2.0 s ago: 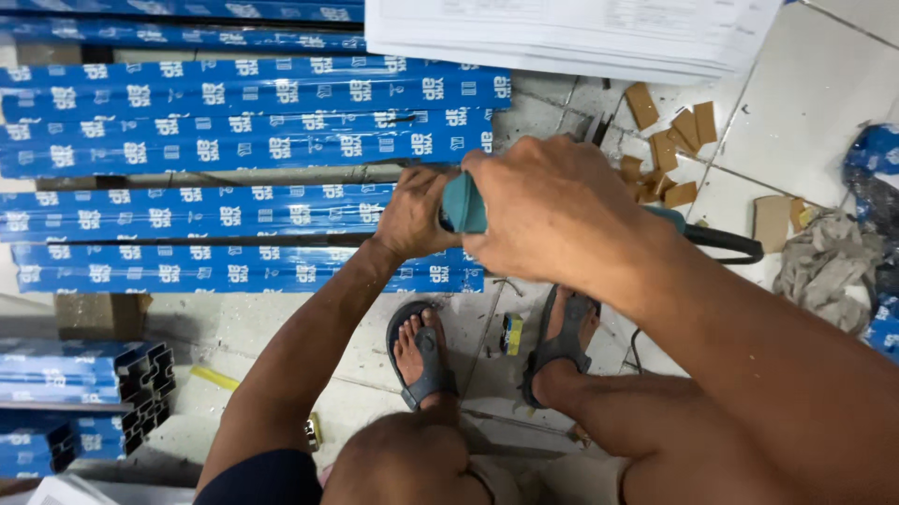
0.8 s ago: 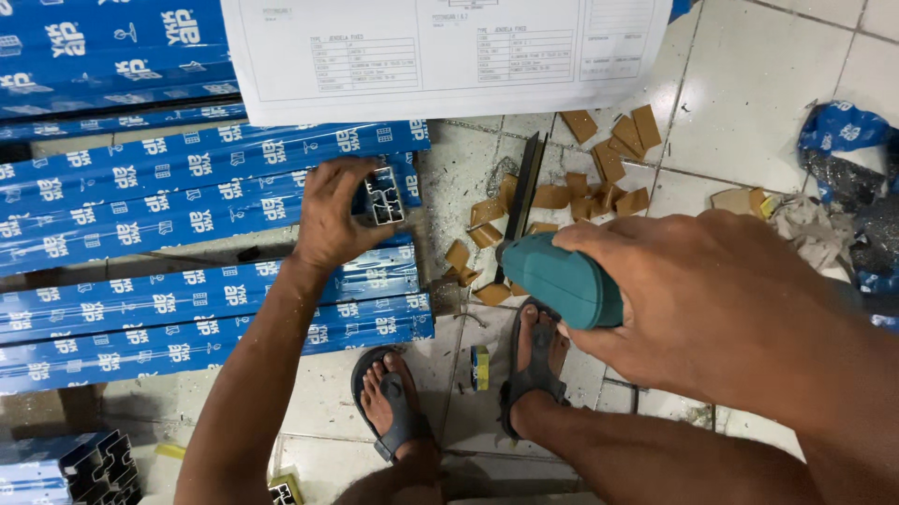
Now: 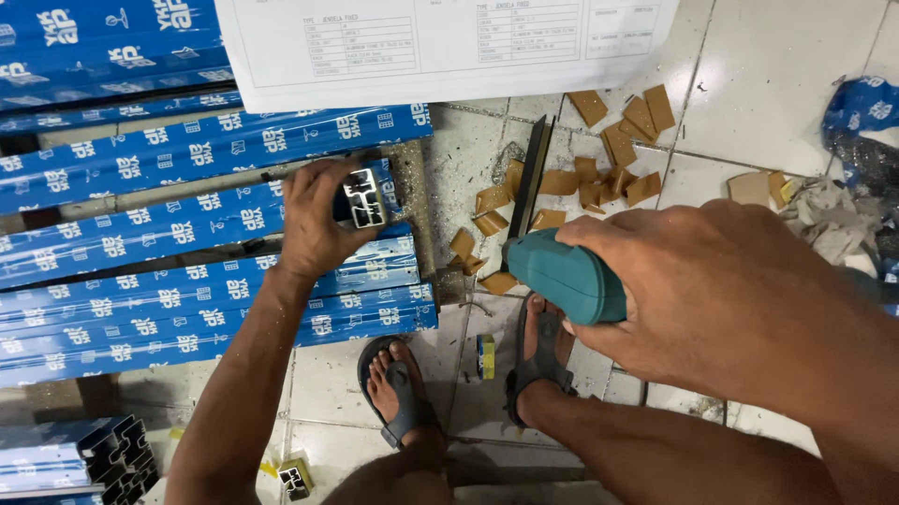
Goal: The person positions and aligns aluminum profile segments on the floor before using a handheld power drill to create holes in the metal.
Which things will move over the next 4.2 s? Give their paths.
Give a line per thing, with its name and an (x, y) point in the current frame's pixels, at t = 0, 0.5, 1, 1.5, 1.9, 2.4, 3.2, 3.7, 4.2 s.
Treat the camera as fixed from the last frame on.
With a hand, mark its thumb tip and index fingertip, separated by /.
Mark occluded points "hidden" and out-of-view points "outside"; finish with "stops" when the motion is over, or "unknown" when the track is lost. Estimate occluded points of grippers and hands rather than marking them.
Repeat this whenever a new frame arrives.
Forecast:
teal corded power drill: (569, 275) (548, 278) (545, 282) (550, 279) (590, 286) (645, 344) (647, 347) (644, 345) (636, 332)
short aluminum profile piece: (362, 199) (371, 198) (369, 185) (398, 193) stops
left hand: (377, 224)/(354, 164) (370, 188)/(375, 229) (391, 219)/(350, 151) (407, 225)/(392, 161) (422, 226)/(393, 152) (416, 224)/(392, 153) (407, 225)/(383, 151) (411, 223)/(389, 158) (411, 221)/(399, 165)
right hand: (577, 336)/(568, 238) (552, 334)/(536, 240) (550, 338)/(538, 251) (558, 332)/(550, 258) (599, 351)/(592, 243) (652, 414)/(661, 296) (656, 417)/(660, 299) (651, 418)/(659, 296) (636, 393)/(646, 279)

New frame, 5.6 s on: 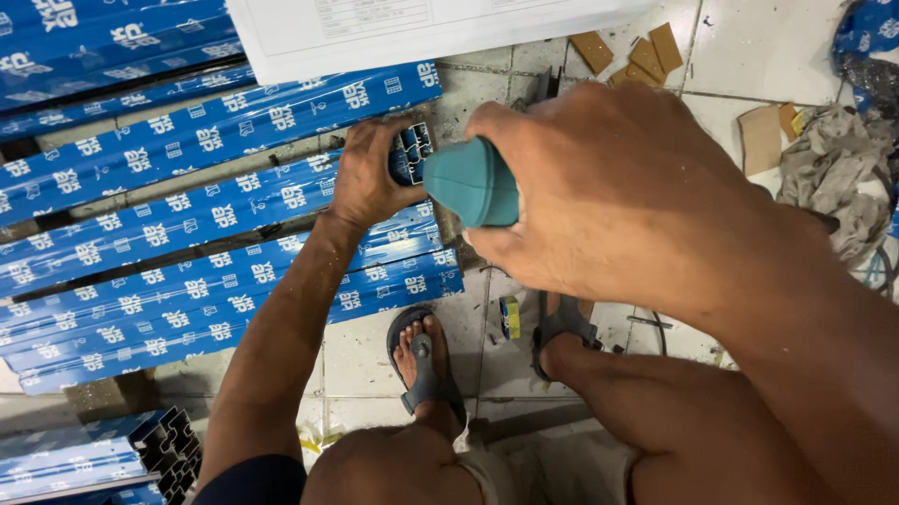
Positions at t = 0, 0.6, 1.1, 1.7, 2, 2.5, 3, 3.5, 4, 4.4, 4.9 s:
teal corded power drill: (485, 182) (448, 178) (437, 180) (434, 178) (435, 179) (439, 181) stops
left hand: (441, 186)/(409, 124) (436, 180)/(409, 126) (432, 176)/(410, 125) (432, 177)/(410, 125) (415, 167)/(405, 129) stops
right hand: (477, 236)/(489, 140) (439, 225)/(454, 144) (431, 229)/(440, 146) (425, 227)/(440, 145) (408, 219)/(430, 160) (405, 214)/(426, 162) (407, 213)/(429, 161) (407, 222)/(430, 164) (418, 212)/(423, 175) (415, 211)/(419, 172) (423, 203)/(404, 170)

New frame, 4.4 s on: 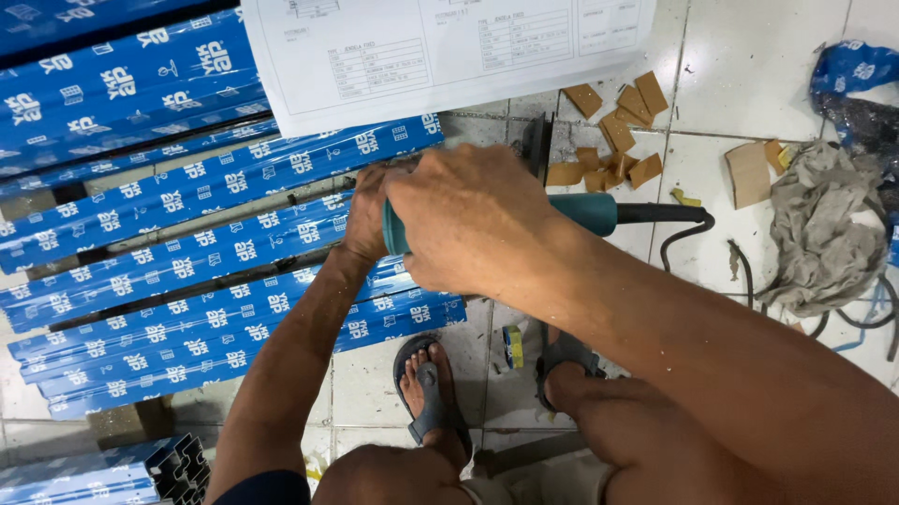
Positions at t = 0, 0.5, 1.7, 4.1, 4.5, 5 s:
teal corded power drill: (442, 219) (442, 217) (456, 185) (445, 175) (449, 188) (462, 203)
left hand: (423, 204)/(416, 179) (425, 204)/(411, 177) (438, 227)/(410, 168) (435, 208)/(429, 201) (421, 204)/(412, 201) (432, 231)/(414, 173)
right hand: (418, 243)/(421, 209) (424, 236)/(408, 207) (441, 218)/(458, 155) (402, 207)/(412, 178) (434, 203)/(424, 193) (464, 241)/(482, 220)

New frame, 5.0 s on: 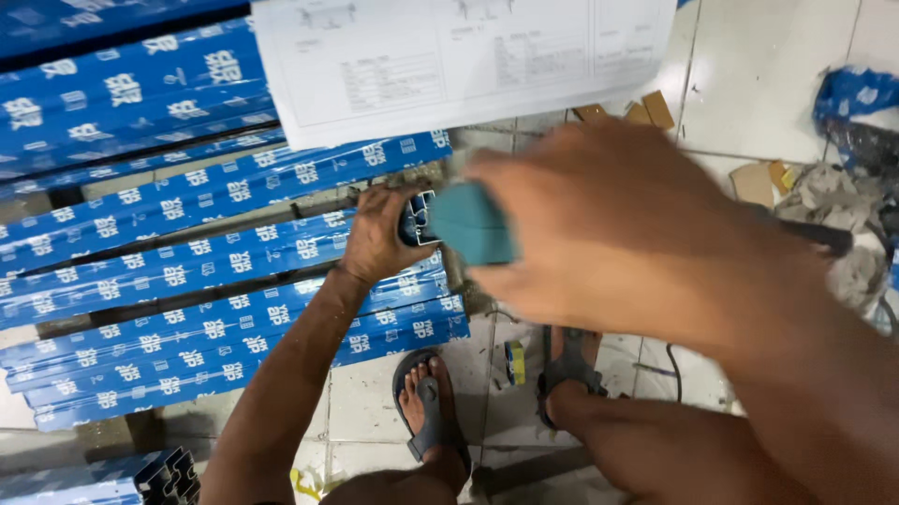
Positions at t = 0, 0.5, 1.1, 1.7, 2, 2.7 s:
teal corded power drill: (480, 224) (643, 246) (650, 245) (633, 251) (633, 250) (624, 254)
short aluminum profile piece: (419, 219) (422, 221) (413, 187) (414, 149) (413, 148) (394, 156)
left hand: (438, 245)/(422, 186) (434, 248)/(418, 190) (435, 203)/(418, 156) (392, 116)/(407, 164) (375, 184)/(361, 149) (420, 178)/(365, 112)
right hand: (482, 264)/(501, 242) (649, 278)/(669, 230) (657, 276)/(675, 235) (639, 281)/(654, 237) (639, 279)/(653, 240) (628, 281)/(642, 240)

